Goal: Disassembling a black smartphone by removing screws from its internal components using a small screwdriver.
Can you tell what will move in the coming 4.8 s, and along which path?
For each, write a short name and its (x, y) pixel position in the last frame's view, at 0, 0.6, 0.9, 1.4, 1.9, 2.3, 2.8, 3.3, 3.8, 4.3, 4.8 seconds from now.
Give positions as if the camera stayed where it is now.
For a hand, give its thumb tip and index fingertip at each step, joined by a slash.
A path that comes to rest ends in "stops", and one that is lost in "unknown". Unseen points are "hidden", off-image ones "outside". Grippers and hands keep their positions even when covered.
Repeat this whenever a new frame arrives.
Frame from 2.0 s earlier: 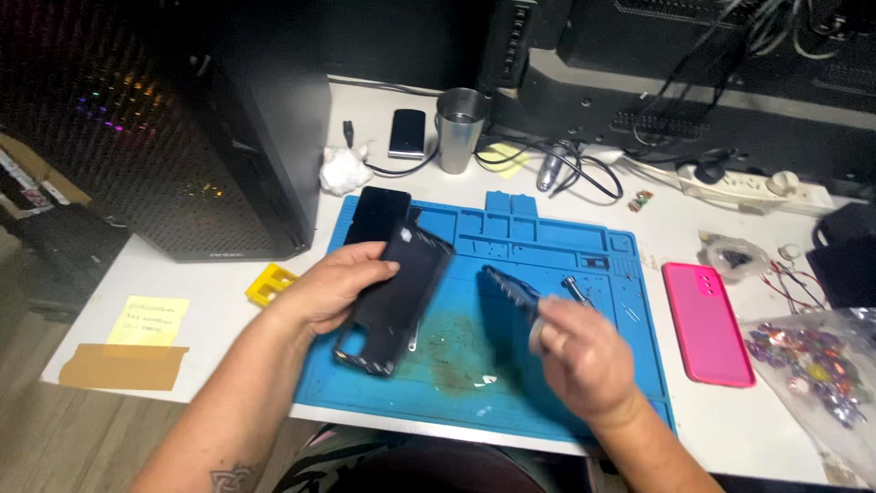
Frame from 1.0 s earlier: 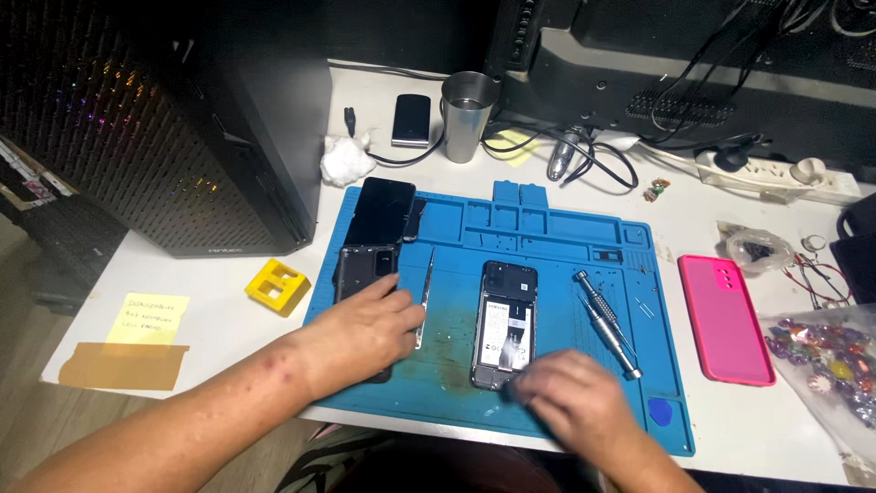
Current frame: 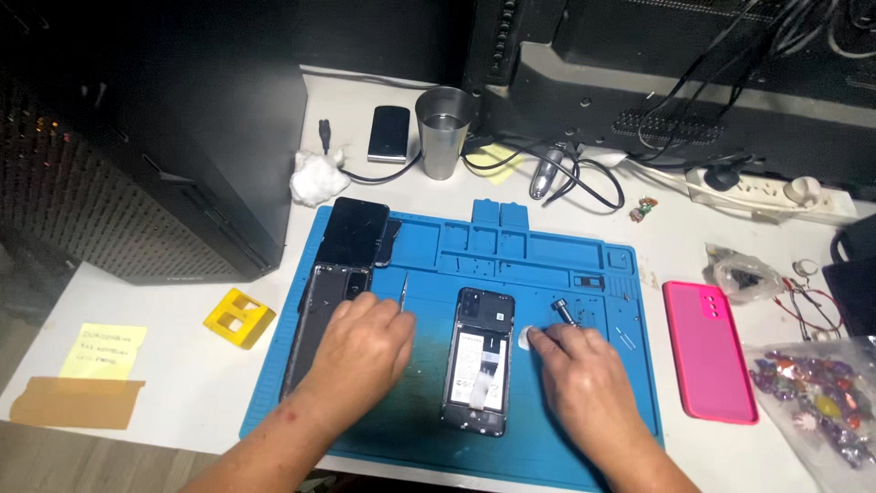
black precision screwdriver: (575, 331) (575, 331) (575, 331) (575, 331) (575, 331) (614, 343) (548, 412) (550, 412) (547, 415) (521, 423) (518, 420)
left hand: (405, 333)/(401, 336) (383, 326)/(393, 325) (380, 323)/(394, 331) (399, 319)/(395, 313) (451, 372)/(451, 341) (468, 436)/(489, 382) (473, 404)/(474, 406) (470, 401)/(471, 410) (469, 401)/(471, 410) (487, 418)/(513, 396) (533, 447)/(523, 423)
right hand: (551, 358)/(533, 330) (530, 353)/(528, 319) (530, 346)/(529, 312) (618, 359)/(626, 336) (583, 358)/(589, 331) (599, 364)/(605, 337) (528, 429)/(525, 409) (531, 428)/(538, 408) (535, 429)/(552, 401) (509, 436)/(499, 416) (502, 455)/(520, 414)

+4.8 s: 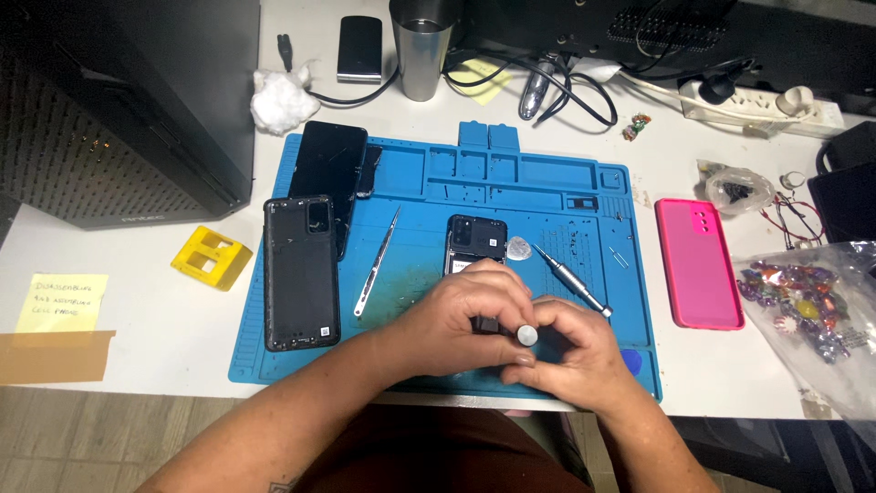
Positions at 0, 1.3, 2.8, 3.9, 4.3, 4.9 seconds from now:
black precision screwdriver: (517, 340) (623, 254) (620, 272) stops
silver precision screwdriver: (574, 282) (574, 282) (537, 322) (524, 330) (521, 332) (525, 339)
left hand: (534, 362)/(524, 340) (506, 299)/(506, 276) (516, 347)/(520, 341) (507, 356)/(511, 342) (512, 359)/(507, 339) (510, 363)/(516, 341)
right hand: (501, 375)/(518, 334) (614, 278)/(634, 255) (525, 333)/(537, 321) (508, 339)/(520, 336) (498, 358)/(508, 313) (521, 348)/(492, 325)

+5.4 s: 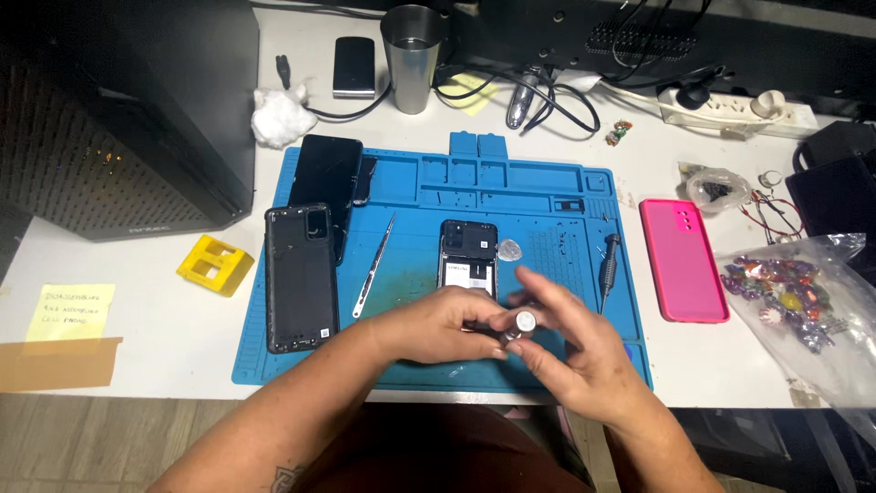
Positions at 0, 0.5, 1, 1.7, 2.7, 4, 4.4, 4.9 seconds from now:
silver precision screwdriver: (517, 329) (524, 319) (524, 322) (521, 327) (523, 327) (582, 330) (588, 328) (598, 326)
left hand: (502, 355)/(508, 346) (509, 356)/(522, 329) (504, 348)/(510, 336) (507, 349)/(517, 333) (503, 351)/(528, 317) (488, 347)/(473, 355) (485, 347)/(489, 357) (484, 345)/(488, 352)
right hand: (518, 345)/(523, 272) (504, 337)/(506, 315) (507, 338)/(513, 322) (505, 345)/(509, 320) (508, 345)/(511, 316) (555, 339)/(563, 324) (560, 338)/(569, 321) (570, 335)/(580, 318)

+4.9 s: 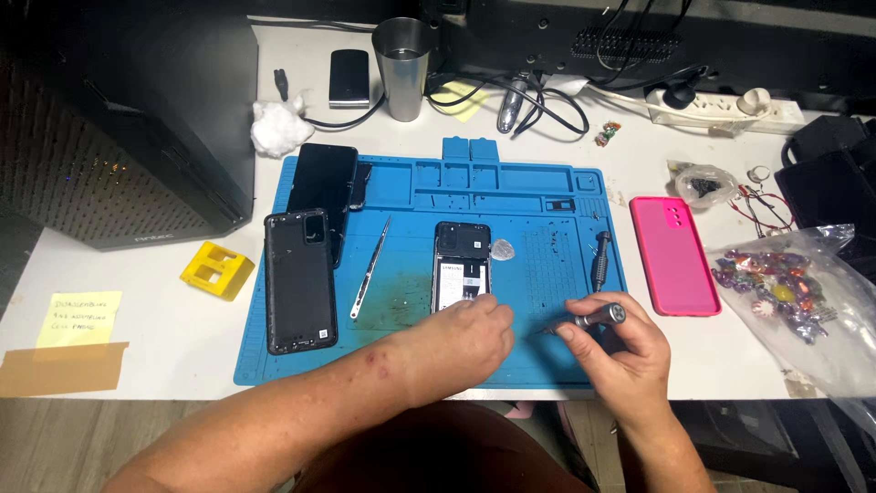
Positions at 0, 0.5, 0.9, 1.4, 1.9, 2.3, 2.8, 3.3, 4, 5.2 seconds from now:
silver precision screwdriver: (589, 319) (594, 301) (590, 305) (544, 329) (534, 333) (530, 336) (512, 325) (517, 319) (518, 321) (505, 325)
left hand: (480, 342)/(484, 348) (485, 350)/(488, 350) (498, 354)/(485, 347) (472, 349)/(481, 349) (474, 348)/(484, 347) (475, 347)/(485, 348) (494, 346)/(498, 343) (497, 340)/(516, 317) (498, 343)/(510, 330) (492, 346)/(505, 326)
right hand: (561, 328)/(571, 311) (575, 306)/(585, 288) (569, 310)/(580, 294) (527, 339)/(532, 323) (516, 342)/(522, 326) (509, 344)/(514, 327) (497, 343)/(497, 292) (508, 337)/(513, 288) (506, 340)/(511, 289) (504, 342)/(498, 302)

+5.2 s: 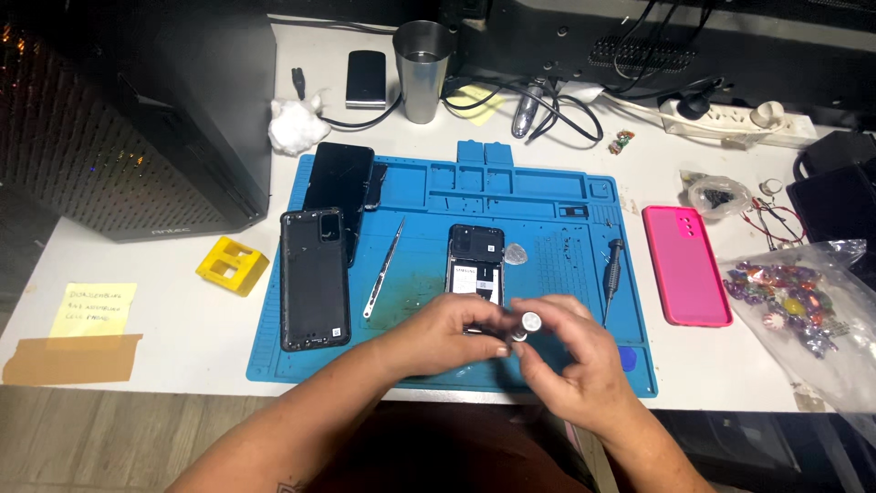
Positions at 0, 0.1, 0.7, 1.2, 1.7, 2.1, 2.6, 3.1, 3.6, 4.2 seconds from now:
silver precision screwdriver: (521, 330) (526, 337) (526, 341) (529, 338) (580, 321) (588, 317) (584, 313) (589, 310) (623, 306) (625, 308)
left hand: (505, 350)/(518, 331) (510, 355)/(519, 330) (514, 359)/(508, 336) (515, 362)/(525, 332) (489, 352)/(484, 355) (488, 350)/(495, 359) (486, 356)/(498, 354) (504, 358)/(503, 360) (533, 288)/(526, 295) (524, 270)/(530, 282)
right hand: (519, 347)/(514, 306) (503, 352)/(512, 326) (504, 357)/(508, 331) (526, 352)/(519, 324) (577, 335)/(588, 314) (586, 329)/(596, 309) (584, 323)/(595, 306) (584, 321)/(595, 304) (618, 318)/(635, 297) (617, 319)/(635, 301)

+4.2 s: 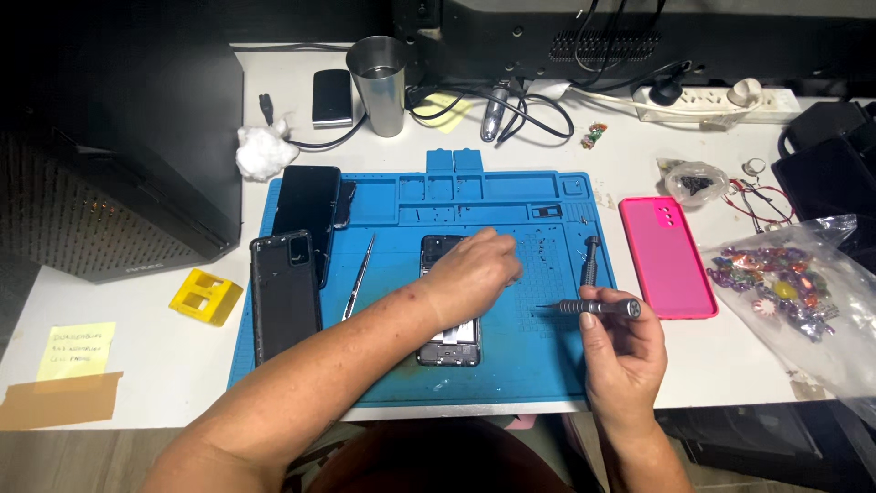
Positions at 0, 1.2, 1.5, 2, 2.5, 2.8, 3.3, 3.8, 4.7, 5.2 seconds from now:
silver precision screwdriver: (595, 307) (597, 311) (598, 311) (545, 325) (464, 338) (463, 338) (461, 340) (460, 339) (446, 339) (440, 332)
left hand: (500, 274)/(506, 286) (496, 231)/(505, 245) (447, 191)/(463, 187) (466, 253)/(456, 256) (444, 354)/(454, 346) (444, 354)/(453, 346) (441, 353)/(449, 347) (443, 351)/(449, 347) (436, 352)/(446, 348) (442, 357)/(453, 337)
right hand: (588, 319)/(605, 299) (589, 323)/(607, 301) (591, 322)/(610, 300) (546, 334)/(552, 318) (461, 352)/(465, 329) (460, 351)/(463, 329) (455, 352)/(461, 330) (455, 352)/(461, 332) (435, 349)/(436, 335) (431, 340)/(427, 344)

